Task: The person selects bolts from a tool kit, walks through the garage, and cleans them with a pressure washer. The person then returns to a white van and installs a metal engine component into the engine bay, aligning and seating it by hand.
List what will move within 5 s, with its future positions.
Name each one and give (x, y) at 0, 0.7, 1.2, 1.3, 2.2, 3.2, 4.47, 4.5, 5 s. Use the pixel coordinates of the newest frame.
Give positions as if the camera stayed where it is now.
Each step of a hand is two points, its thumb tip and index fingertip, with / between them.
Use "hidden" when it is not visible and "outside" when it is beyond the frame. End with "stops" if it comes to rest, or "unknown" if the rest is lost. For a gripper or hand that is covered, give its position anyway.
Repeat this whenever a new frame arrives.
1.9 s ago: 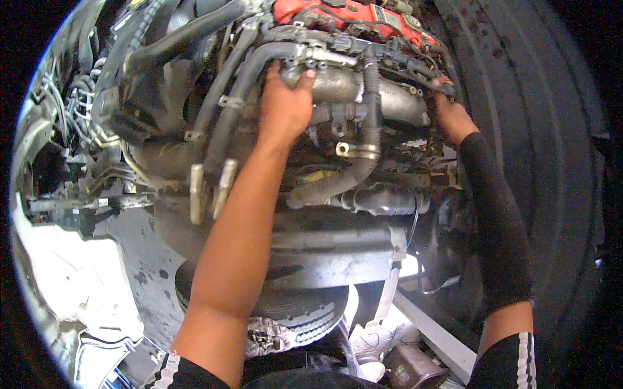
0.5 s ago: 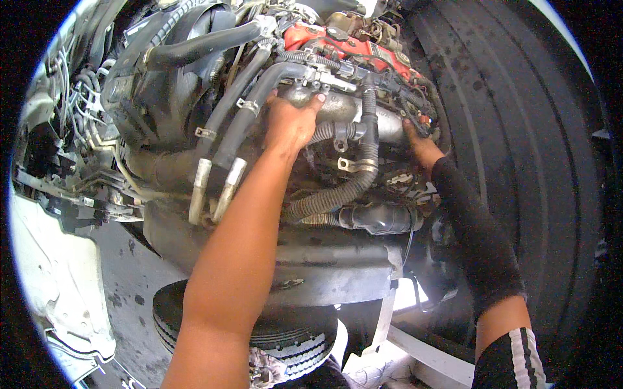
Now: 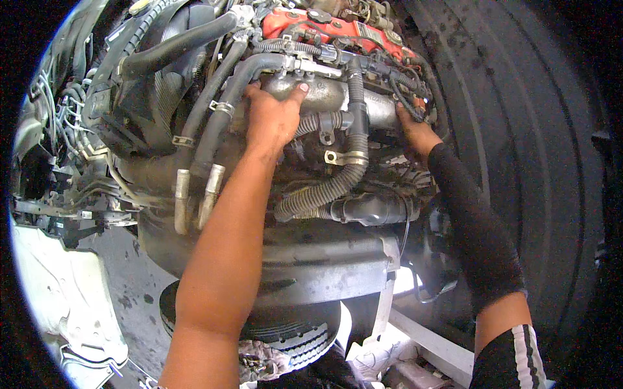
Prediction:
silver metal intake manifold: (340, 98) (339, 99) (331, 100) (330, 100) (320, 109) (309, 117) (308, 115) (307, 115) (298, 118)
left hand: (302, 89)/(257, 87) (299, 89)/(258, 85) (297, 87)/(256, 84) (297, 87)/(255, 86) (280, 95)/(242, 93) (277, 93)/(235, 96) (270, 90)/(239, 94) stops
right hand: (396, 114)/(405, 100) (394, 111)/(406, 108) (391, 113)/(398, 119) (392, 117)/(396, 122) (397, 142)/(397, 143) (367, 141)/(368, 136) (370, 140)/(369, 135) (368, 141)/(368, 135) (354, 144)/(357, 138)

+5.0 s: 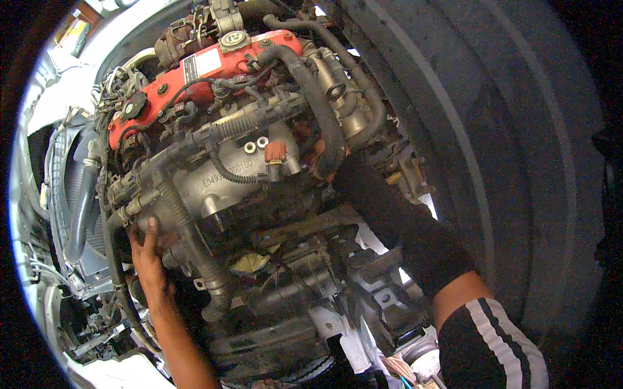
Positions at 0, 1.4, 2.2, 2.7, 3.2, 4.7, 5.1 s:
right hand: (298, 156)/(299, 146) (302, 142)/(304, 128) (302, 139)/(302, 127) (302, 137)/(303, 127) (300, 136)/(301, 128) (297, 137)/(300, 132) (299, 129)/(297, 123)

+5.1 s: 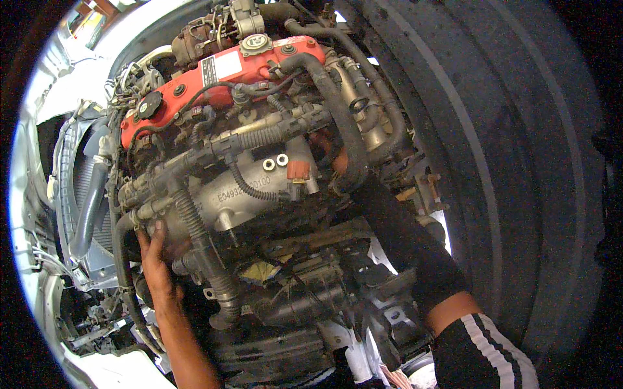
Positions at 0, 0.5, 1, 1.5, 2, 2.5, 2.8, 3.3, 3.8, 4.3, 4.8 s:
silver metal intake manifold: (224, 201) (224, 204) (222, 203) (221, 195) (218, 195) (220, 192) (219, 191) (218, 190) (217, 189) (224, 191) (223, 189)
right hand: (316, 138)/(315, 131) (320, 145)/(318, 140) (322, 149)/(319, 141) (319, 140)/(318, 130) (318, 143)/(320, 127) (319, 150)/(320, 135) (320, 152)/(320, 139) (320, 145)/(318, 136) (322, 143)/(319, 133) (324, 138)/(321, 127) (331, 140)/(327, 128)

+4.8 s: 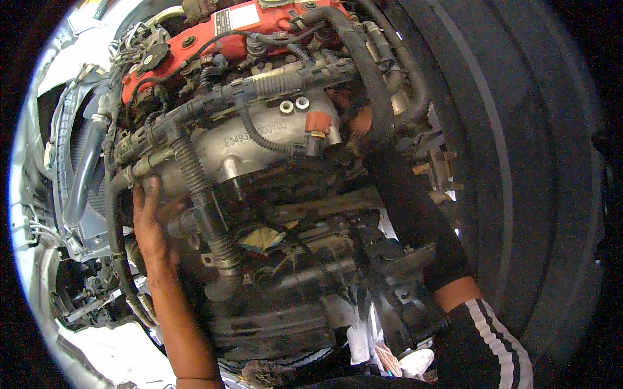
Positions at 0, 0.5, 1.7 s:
left hand: (154, 179)/(145, 177) (154, 179)/(147, 178) (171, 183)/(152, 176)

